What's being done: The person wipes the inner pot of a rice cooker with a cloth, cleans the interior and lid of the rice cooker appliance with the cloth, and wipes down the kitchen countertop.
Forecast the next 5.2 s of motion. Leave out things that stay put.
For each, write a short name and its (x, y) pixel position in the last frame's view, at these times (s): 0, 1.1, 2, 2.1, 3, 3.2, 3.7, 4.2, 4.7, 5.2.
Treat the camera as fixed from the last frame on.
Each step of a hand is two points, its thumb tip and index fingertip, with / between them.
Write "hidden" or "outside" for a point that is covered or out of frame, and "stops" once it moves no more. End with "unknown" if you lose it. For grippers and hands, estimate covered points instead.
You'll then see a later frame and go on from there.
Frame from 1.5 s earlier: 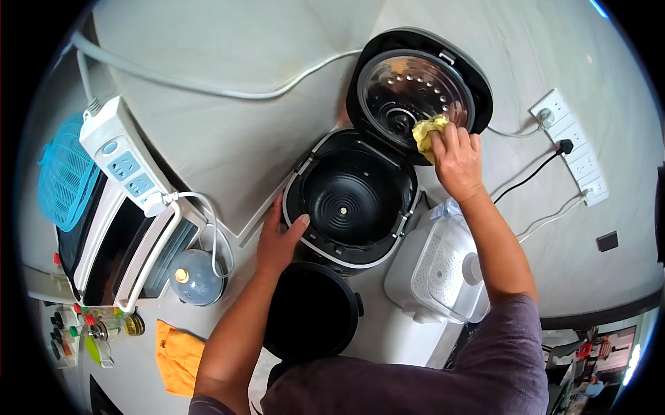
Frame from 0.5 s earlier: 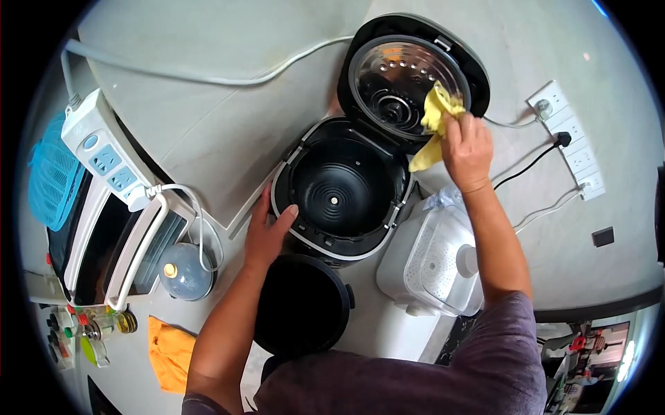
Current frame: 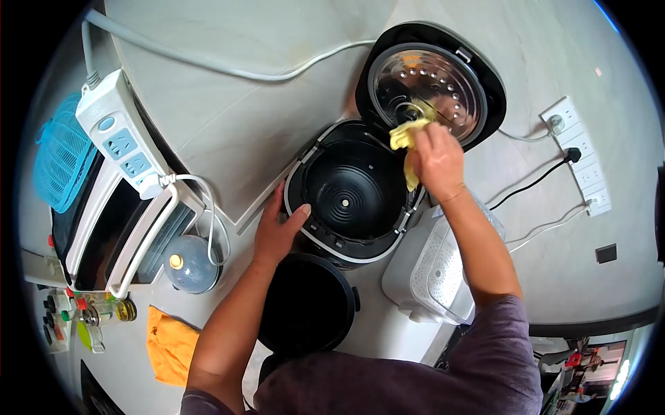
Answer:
pale yellow cleaning cloth: (408, 141) (378, 125) (407, 149) (375, 149) (404, 187) (345, 164) (366, 222) (375, 326) (371, 352) (425, 289)
black rice cooker inner pot: (304, 304) (304, 304) (304, 304) (304, 304) (304, 304) (304, 304) (304, 304) (304, 304) (292, 321) (376, 185)
left hand: (306, 207)/(286, 180) (305, 207)/(285, 182) (306, 207)/(288, 180) (306, 207)/(287, 181) (299, 212)/(272, 192) (292, 263)/(274, 233) (234, 366)/(228, 355) (255, 328)/(232, 302) (228, 331)/(211, 294) (304, 153)/(310, 123)
right hand: (415, 147)/(414, 130) (386, 143)/(390, 134) (422, 160)/(420, 144) (392, 156)/(387, 144) (408, 171)/(404, 161) (364, 176)/(359, 167) (376, 221)/(364, 216) (369, 302)/(369, 288) (360, 332)/(356, 330) (428, 254)/(425, 248)

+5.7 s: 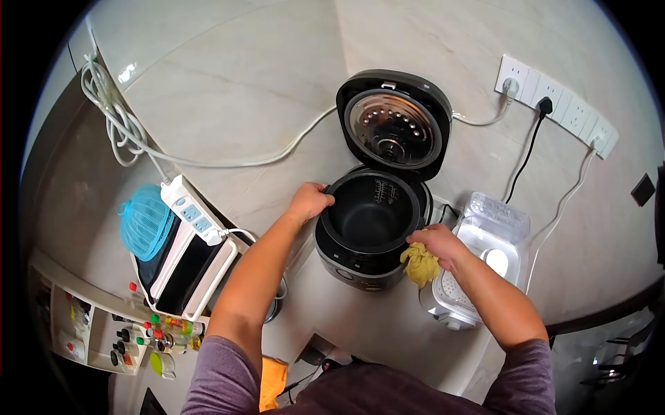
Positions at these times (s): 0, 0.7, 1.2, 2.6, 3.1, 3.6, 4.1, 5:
pale yellow cleaning cloth: (420, 265) (420, 250) (388, 197) (425, 231) (417, 238) (418, 253) (424, 263) (428, 269)
left hand: (330, 201)/(331, 196) (334, 222)/(327, 208) (310, 316)/(307, 304) (369, 273)/(349, 243) (367, 279)/(349, 245) stops
right hand: (407, 238)/(409, 239) (402, 219)/(414, 219) (388, 200)/(389, 189) (426, 219)/(433, 204) (419, 243)/(417, 237) (420, 244)/(417, 238) (422, 238)/(419, 229) (422, 236)/(419, 230)

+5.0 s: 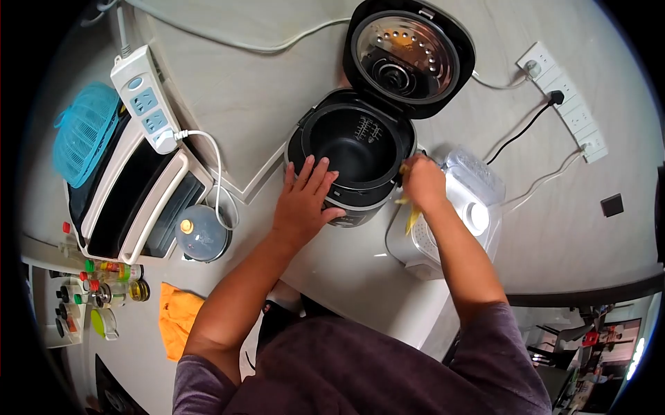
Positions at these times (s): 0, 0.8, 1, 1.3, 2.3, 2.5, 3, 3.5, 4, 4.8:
pale yellow cleaning cloth: (409, 210) (396, 208) (411, 197) (400, 212) (407, 199) (361, 133) (318, 143) (286, 171) (280, 149) (278, 152)
left hand: (341, 213)/(334, 173) (342, 213)/(333, 173) (340, 213)/(332, 173) (341, 212)/(333, 173) (336, 216)/(332, 173) (311, 242)/(304, 210) (254, 321)/(246, 312) (245, 317)/(237, 307) (248, 341)/(239, 332) (251, 333)/(244, 321)
right hand: (409, 174)/(405, 167) (401, 184)/(398, 176) (408, 171)/(406, 165) (403, 182)/(399, 176) (401, 171)/(400, 165) (357, 108)/(356, 101) (295, 122)/(296, 119) (303, 188)/(295, 183) (293, 161)/(282, 152) (293, 162)/(291, 156)

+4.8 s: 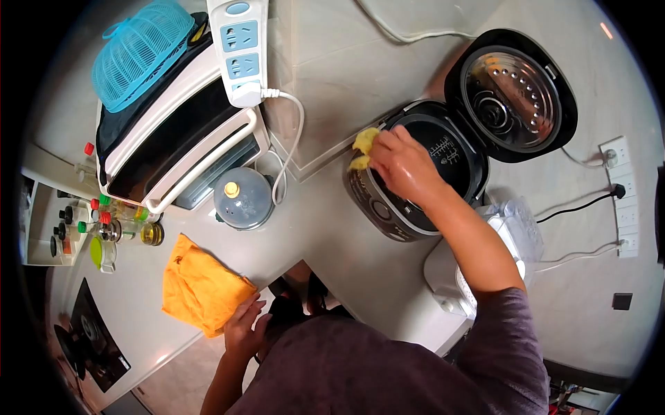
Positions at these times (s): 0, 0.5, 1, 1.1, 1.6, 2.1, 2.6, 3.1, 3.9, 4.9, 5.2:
pale yellow cleaning cloth: (364, 147) (366, 161) (361, 147) (361, 139) (361, 166) (355, 149) (355, 166) (354, 141) (424, 113) (433, 110) (415, 104)
left hand: (267, 317)/(263, 304) (254, 323)/(248, 314) (258, 326)/(253, 316) (263, 327)/(260, 317) (250, 330)/(244, 321) (255, 331)/(249, 321) (252, 329)/(245, 320) (260, 323)/(253, 312) (248, 319)/(242, 308) (257, 327)/(251, 315) (257, 323)/(251, 310)
right hand: (376, 163)/(377, 156) (378, 182)/(373, 173) (374, 162)/(370, 156) (375, 156)/(372, 151) (376, 180)/(373, 180) (370, 160)/(370, 160) (371, 170)/(366, 172) (371, 144)/(373, 147) (429, 122)/(430, 120) (440, 120)/(440, 114) (426, 121)/(422, 114)

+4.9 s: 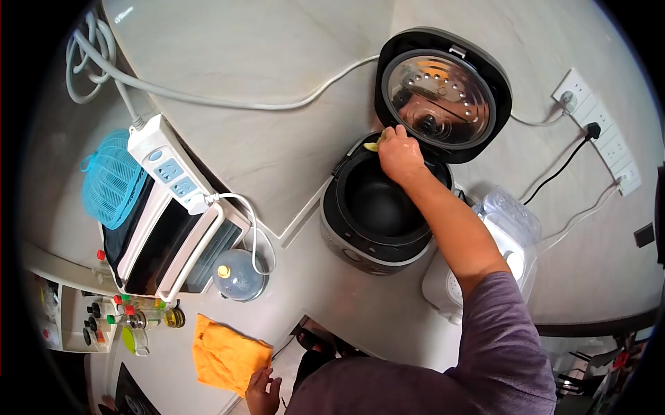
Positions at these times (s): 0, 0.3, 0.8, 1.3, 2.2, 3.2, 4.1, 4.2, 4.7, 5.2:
pale yellow cleaning cloth: (375, 143) (355, 145) (370, 143) (390, 145) (385, 142) (421, 160) (445, 208) (444, 211) (436, 212) (368, 261)
right hand: (384, 150)/(383, 143) (370, 158)/(365, 152) (379, 150)/(379, 146) (397, 148)/(398, 144) (392, 155)/(393, 150) (424, 168)/(426, 166) (437, 186)/(440, 184) (436, 191)/(440, 187) (435, 217)/(442, 212) (378, 270)/(378, 261)

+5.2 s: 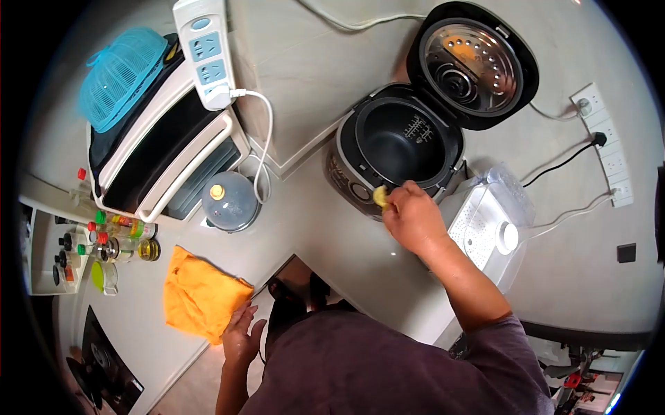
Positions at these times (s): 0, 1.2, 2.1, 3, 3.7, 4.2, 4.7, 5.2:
pale yellow cleaning cloth: (380, 197) hidden (414, 56) (393, 71) (397, 40) (386, 76) (397, 84) (409, 92)
left hand: (263, 323)/(255, 310) (256, 324)/(248, 313) (263, 333)/(252, 321) (260, 334)/(249, 322) (262, 330)/(253, 318) (270, 332)/(261, 320) (263, 336)/(253, 324) (252, 330)/(245, 314)
right hand: (389, 208)/(390, 199) (451, 125)/(450, 120) (405, 78)/(405, 68) (394, 81)/(397, 79) (401, 52)/(404, 48) (395, 86)/(397, 81) (419, 102)/(419, 98) (411, 103)/(412, 98)

